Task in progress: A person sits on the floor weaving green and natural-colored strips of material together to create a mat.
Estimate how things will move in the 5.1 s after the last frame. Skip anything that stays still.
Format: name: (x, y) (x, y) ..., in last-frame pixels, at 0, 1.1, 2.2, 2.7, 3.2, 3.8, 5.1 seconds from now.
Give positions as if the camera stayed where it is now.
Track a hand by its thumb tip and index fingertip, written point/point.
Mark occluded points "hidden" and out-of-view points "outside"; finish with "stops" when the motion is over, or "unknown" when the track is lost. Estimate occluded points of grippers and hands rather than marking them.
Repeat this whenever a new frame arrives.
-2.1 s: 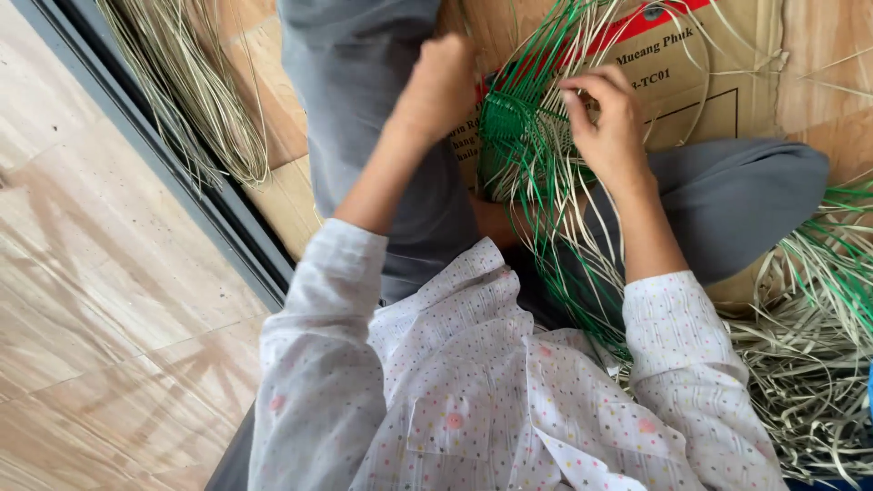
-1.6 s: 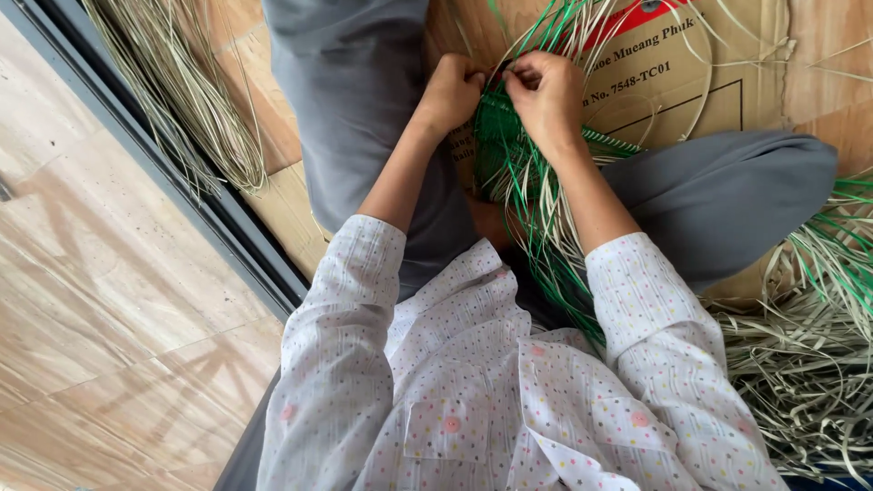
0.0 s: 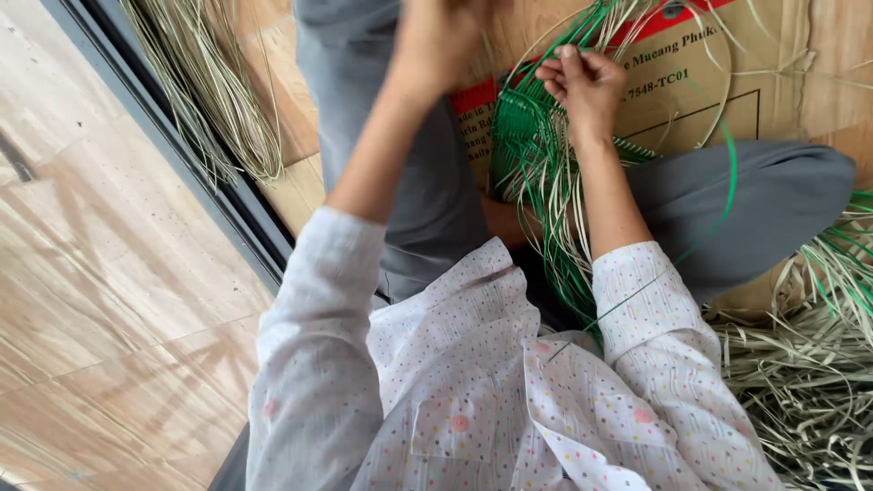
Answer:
green and natural woven mat with loose strip ends: (540, 130) (542, 128) (559, 128) (547, 142) (569, 134) (563, 134) (556, 133)
right hand: (563, 49)/(552, 54) (547, 55)/(537, 58) (574, 34)/(575, 5) (507, 103)/(519, 116) (491, 173)/(497, 176) (665, 43)/(651, 32) (600, 139)/(569, 97)

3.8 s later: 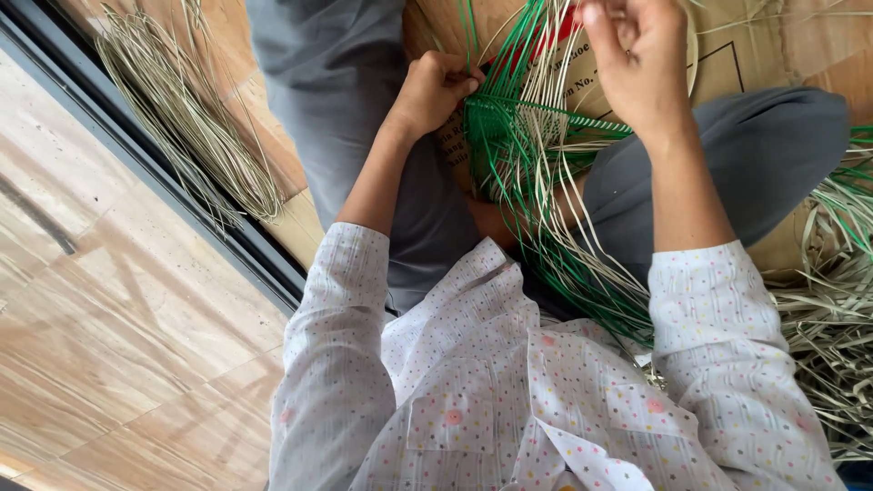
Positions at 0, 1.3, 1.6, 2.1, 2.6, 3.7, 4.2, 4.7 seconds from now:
left hand: (472, 87)/(478, 88) (470, 90)/(485, 86) (475, 82)/(458, 90) (481, 96)/(469, 82) (483, 103)/(480, 75) (490, 95)/(490, 88) (493, 79)/(474, 94) (482, 91)/(458, 94)
right hand: (594, 23)/(576, 15) (564, 126)/(521, 91) (522, 176)/(481, 139) (679, 363)/(647, 311) (497, 103)/(499, 117) (488, 79)/(494, 70) (483, 111)/(493, 111) (498, 106)/(494, 107)

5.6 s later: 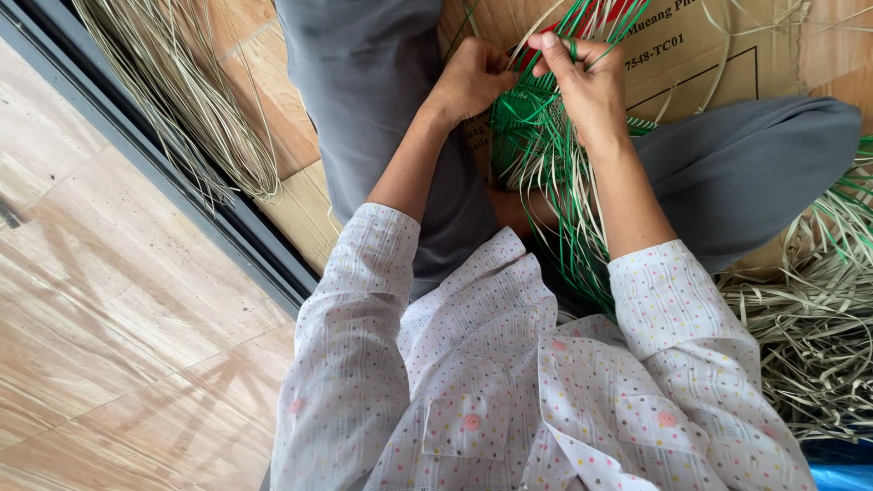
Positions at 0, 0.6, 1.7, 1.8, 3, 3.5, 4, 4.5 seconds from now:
right hand: (544, 36)/(529, 44) (510, 114)/(516, 111) (546, 49)/(538, 56) (549, 37)/(540, 40) (514, 144)/(516, 143) (533, 109)/(543, 105) (533, 99)/(541, 102) (538, 42)/(537, 56)

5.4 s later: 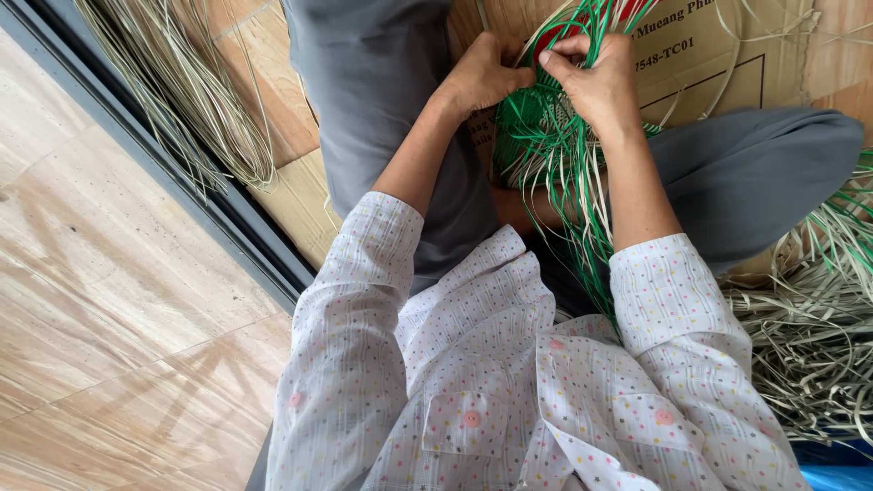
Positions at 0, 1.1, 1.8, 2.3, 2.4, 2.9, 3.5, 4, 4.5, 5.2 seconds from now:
left hand: (532, 78)/(510, 76) (530, 78)/(511, 76) (549, 65)/(503, 67) (530, 77)/(503, 64) (526, 80)/(502, 63) (539, 84)/(516, 67) (537, 82)/(514, 67) (543, 70)/(523, 63) (535, 73)/(529, 44) (531, 77)/(513, 58)
right hand: (544, 54)/(547, 58) (539, 51)/(550, 54) (538, 92)/(532, 89) (535, 98)/(540, 99) (535, 98)/(538, 101) (555, 45)/(551, 50) (547, 61)/(547, 64) (545, 69)/(544, 83) (527, 134)/(529, 143) (541, 96)/(547, 96)

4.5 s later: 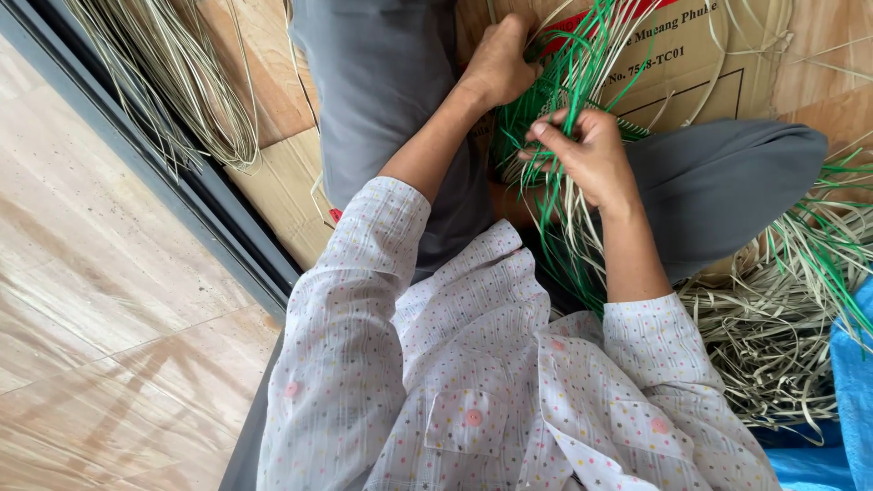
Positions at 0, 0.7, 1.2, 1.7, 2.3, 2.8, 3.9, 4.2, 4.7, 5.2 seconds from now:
left hand: (538, 68)/(534, 37) (534, 71)/(519, 49) (534, 76)/(529, 44) (542, 68)/(535, 37) (539, 79)/(539, 38) (540, 64)/(539, 37) (532, 74)/(532, 42) (539, 81)/(547, 38) stops
right hand: (535, 126)/(538, 135) (546, 90)/(552, 91) (546, 99)/(548, 108) (573, 36)/(563, 31) (564, 39)/(568, 49) (556, 72)/(561, 83) (538, 101)/(542, 116) (557, 73)/(560, 83) (561, 55)/(579, 63) (531, 89)/(537, 97)

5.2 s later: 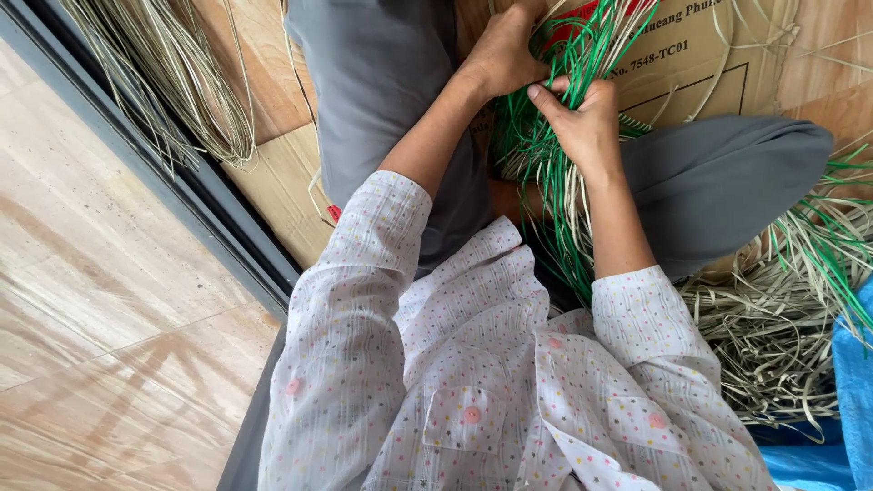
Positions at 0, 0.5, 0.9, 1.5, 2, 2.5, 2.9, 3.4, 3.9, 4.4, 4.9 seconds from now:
left hand: (539, 72)/(550, 34) (547, 75)/(542, 20) (539, 81)/(544, 42) (552, 77)/(568, 11) (549, 62)/(556, 30) (552, 61)/(558, 15) (550, 74)/(555, 29) (544, 75)/(555, 24) (544, 74)/(541, 24) (549, 84)/(568, 7) (547, 69)/(572, 23)
right hand: (533, 86)/(539, 94) (548, 105)/(558, 122) (562, 65)/(566, 74) (588, 39)/(582, 47) (561, 55)/(560, 70) (558, 47)/(563, 52) (573, 58)/(580, 64) (533, 113)/(531, 116) (557, 102)/(565, 94) (575, 61)/(576, 59) (563, 59)/(566, 69)

